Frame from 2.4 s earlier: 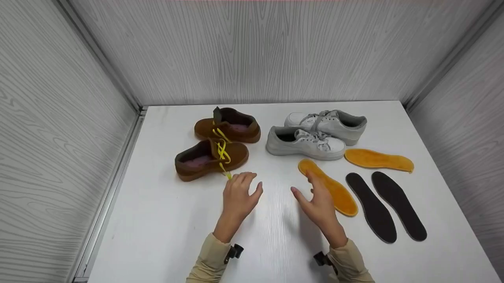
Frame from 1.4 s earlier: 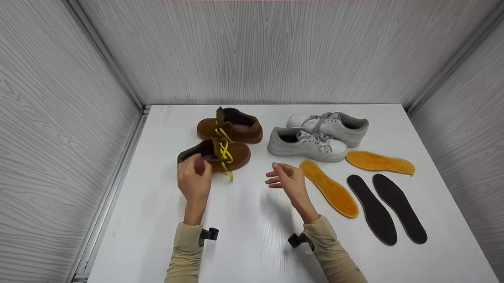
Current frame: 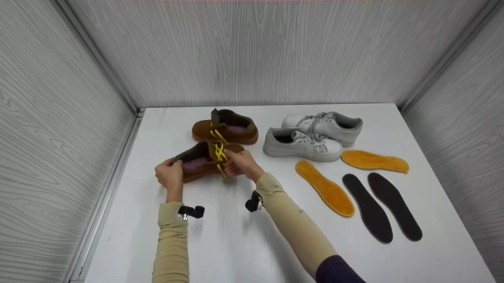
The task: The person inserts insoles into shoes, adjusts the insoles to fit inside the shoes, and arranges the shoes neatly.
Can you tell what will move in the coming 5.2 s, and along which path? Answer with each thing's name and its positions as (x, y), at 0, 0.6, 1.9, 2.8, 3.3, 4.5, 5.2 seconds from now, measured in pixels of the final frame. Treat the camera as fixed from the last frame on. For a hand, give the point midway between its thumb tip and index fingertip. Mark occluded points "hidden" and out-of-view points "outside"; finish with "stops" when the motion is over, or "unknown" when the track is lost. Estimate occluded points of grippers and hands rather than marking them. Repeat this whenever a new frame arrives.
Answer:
brown shoe with yellow laces: (209, 160) (209, 160) (207, 162) (251, 181) (273, 193) (279, 197) (279, 198)
left hand: (175, 156) (173, 157) (173, 164) (231, 205) (260, 217) (271, 220) (253, 182)
right hand: (221, 155) (219, 163) (221, 160) (267, 165) (289, 172) (291, 173) (292, 176)

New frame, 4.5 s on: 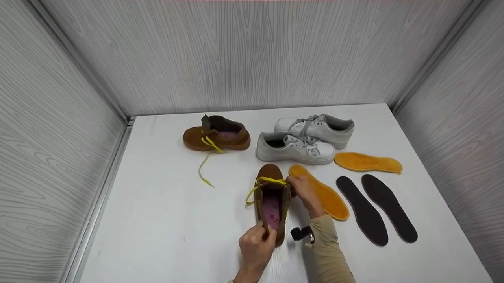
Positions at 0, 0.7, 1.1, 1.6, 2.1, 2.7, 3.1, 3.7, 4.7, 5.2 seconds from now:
left hand: (265, 227) (245, 189) (251, 193) (252, 185) (233, 185) (225, 180) (220, 187) (216, 195) (228, 160) (267, 151)
right hand: (284, 178) (285, 181) (286, 180) (290, 180) (291, 180) (310, 180) (323, 189) (338, 195) (363, 199) (361, 206)

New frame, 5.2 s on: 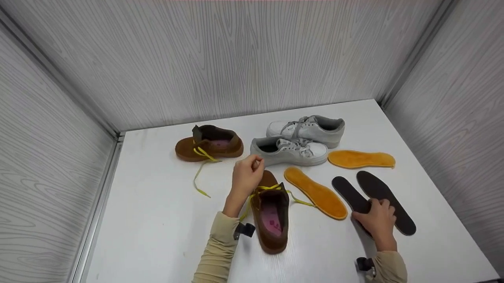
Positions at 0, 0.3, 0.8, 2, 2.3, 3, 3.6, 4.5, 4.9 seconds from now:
black insole: (360, 206) (362, 205) (356, 188) (307, 202) (309, 211) (306, 218) (299, 211) (294, 216) (288, 234)
left hand: (260, 157) (273, 160) (276, 160) (285, 193) (290, 212) (298, 224) (297, 220) (271, 206) (267, 191)
right hand: (358, 204) (357, 201) (353, 186) (314, 198) (312, 205) (309, 207) (302, 186) (286, 184) (275, 201)

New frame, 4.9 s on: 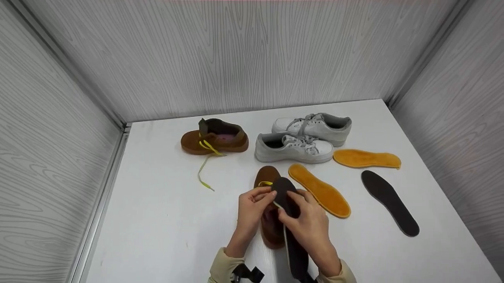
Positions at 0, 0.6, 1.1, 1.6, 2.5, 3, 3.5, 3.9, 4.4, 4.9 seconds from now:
black insole: (293, 229) (293, 234) (290, 238) (280, 233) (277, 227) (277, 228) (273, 211) (270, 211) (270, 209) hidden
right hand: (280, 196) (283, 206) (277, 214) (273, 210) (266, 191) (265, 194) (268, 206) (267, 211) (268, 210) (265, 201)

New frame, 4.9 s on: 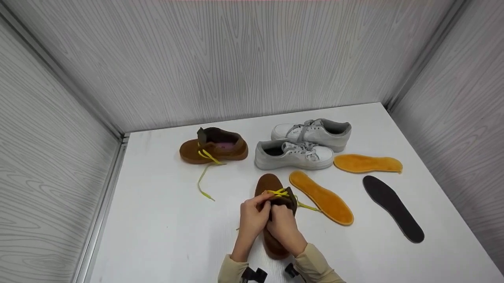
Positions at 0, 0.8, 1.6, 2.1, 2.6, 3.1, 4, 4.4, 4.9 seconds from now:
right hand: (266, 211) (267, 215) (267, 219) (265, 219) (266, 220) (265, 218) (267, 216) (283, 194) (285, 199)

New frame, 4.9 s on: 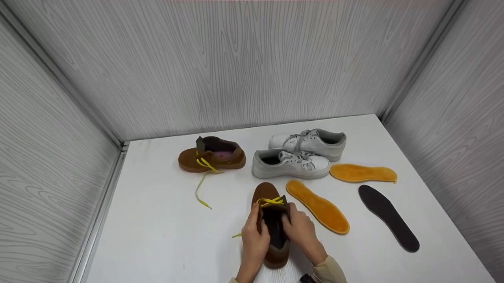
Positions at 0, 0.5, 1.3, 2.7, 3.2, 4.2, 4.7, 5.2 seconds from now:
brown shoe with yellow laces: (272, 224) (272, 224) (263, 221) (213, 215) (193, 214) (180, 215) (175, 218) (175, 217)
black insole: (274, 230) (274, 230) (265, 231) (211, 226) (190, 228) (177, 227) (174, 229) (173, 226)
left hand: (257, 207) (256, 213) (246, 208) (192, 205) (172, 203) (160, 206) (155, 208) (155, 206)
right hand: (281, 207) (280, 217) (273, 217) (222, 210) (198, 214) (187, 208) (184, 210) (182, 208)

